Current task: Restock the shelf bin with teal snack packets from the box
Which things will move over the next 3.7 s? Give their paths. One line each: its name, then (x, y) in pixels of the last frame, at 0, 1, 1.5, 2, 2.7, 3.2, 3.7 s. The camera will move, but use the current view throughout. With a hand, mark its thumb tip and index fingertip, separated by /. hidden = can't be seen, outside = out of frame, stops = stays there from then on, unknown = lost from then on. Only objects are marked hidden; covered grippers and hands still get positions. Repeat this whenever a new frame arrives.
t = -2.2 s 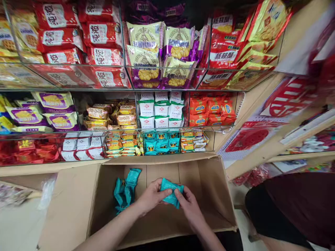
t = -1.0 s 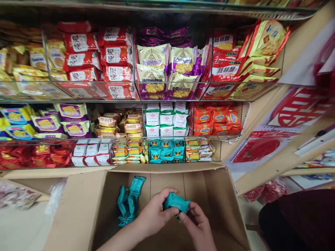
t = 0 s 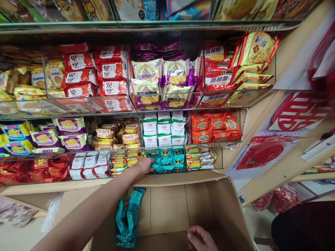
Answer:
teal snack packet: hidden hidden hidden (122, 214) (176, 222) (179, 216) (177, 215)
left hand: (154, 167)/(154, 164) (156, 166)/(156, 163) (156, 181)/(157, 181) (144, 232)/(141, 237) (173, 205)/(174, 209) (175, 206)/(175, 206) (179, 218)/(179, 213)
right hand: (186, 232)/(187, 237) (188, 231)/(190, 237) (187, 231)/(190, 236) (187, 232)/(189, 238) (183, 219)/(180, 221) (185, 225)/(186, 217) (188, 228)/(187, 219)

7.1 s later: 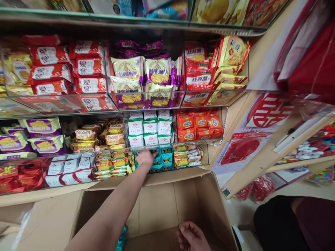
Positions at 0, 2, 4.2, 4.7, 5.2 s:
teal snack packet: hidden (121, 229) (139, 161) (142, 159) hidden
left hand: (154, 153)/(148, 154) (129, 235)/(131, 226) (137, 162)/(138, 158) (140, 164)/(140, 158) (145, 168)/(145, 163)

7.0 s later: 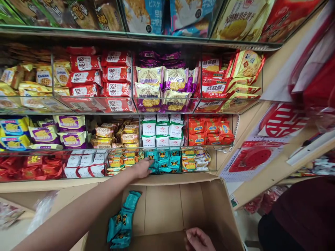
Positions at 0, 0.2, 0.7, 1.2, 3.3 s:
teal snack packet: (115, 225) (115, 225) (115, 225) (115, 225) (145, 217)
left hand: (152, 170)/(154, 163) (152, 166)/(155, 159) (156, 156)/(156, 149) (155, 159)/(155, 151) (142, 226)/(146, 221)

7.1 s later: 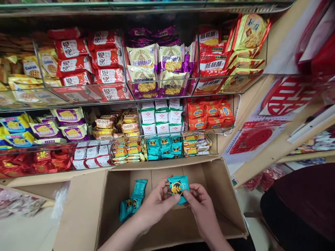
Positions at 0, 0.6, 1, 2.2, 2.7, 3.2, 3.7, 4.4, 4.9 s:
teal snack packet: (178, 189) (165, 165) (155, 144) hidden hidden hidden hidden hidden hidden
teal snack packet: (126, 208) (126, 208) (126, 208) (126, 208) (126, 208) (126, 208) hidden hidden (131, 204)
left hand: (179, 192)/(176, 178) (165, 164)/(164, 167) (153, 141)/(155, 141) (162, 144)/(156, 139) (163, 138)/(160, 137) (163, 140)/(159, 137) (148, 209)/(156, 201) (132, 210)/(137, 199) (130, 204)/(138, 192)
right hand: (186, 192)/(187, 189) (188, 190)/(185, 192) (188, 199)/(188, 204) (189, 202)/(191, 208) (190, 200)/(191, 206) (191, 200)/(191, 206) (190, 201)/(191, 207) (190, 205)/(191, 209) (189, 205)/(190, 210)

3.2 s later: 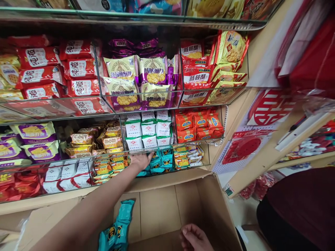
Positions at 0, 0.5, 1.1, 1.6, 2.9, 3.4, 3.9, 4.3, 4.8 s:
teal snack packet: (108, 237) hidden hidden (114, 237) (151, 212) (142, 159) (147, 159) hidden hidden
left hand: (154, 153)/(149, 150) (132, 245)/(143, 231) (116, 243)/(123, 226) (112, 237)/(123, 219) (149, 201)/(147, 204) (139, 157)/(140, 156) (139, 148)/(141, 147) (132, 150)/(136, 147) (126, 153)/(135, 146)
right hand: (184, 228)/(185, 235) (183, 229)/(184, 236) (184, 235)/(185, 239) (182, 234)/(184, 240) (177, 223)/(172, 224) (174, 235)/(176, 241) stops

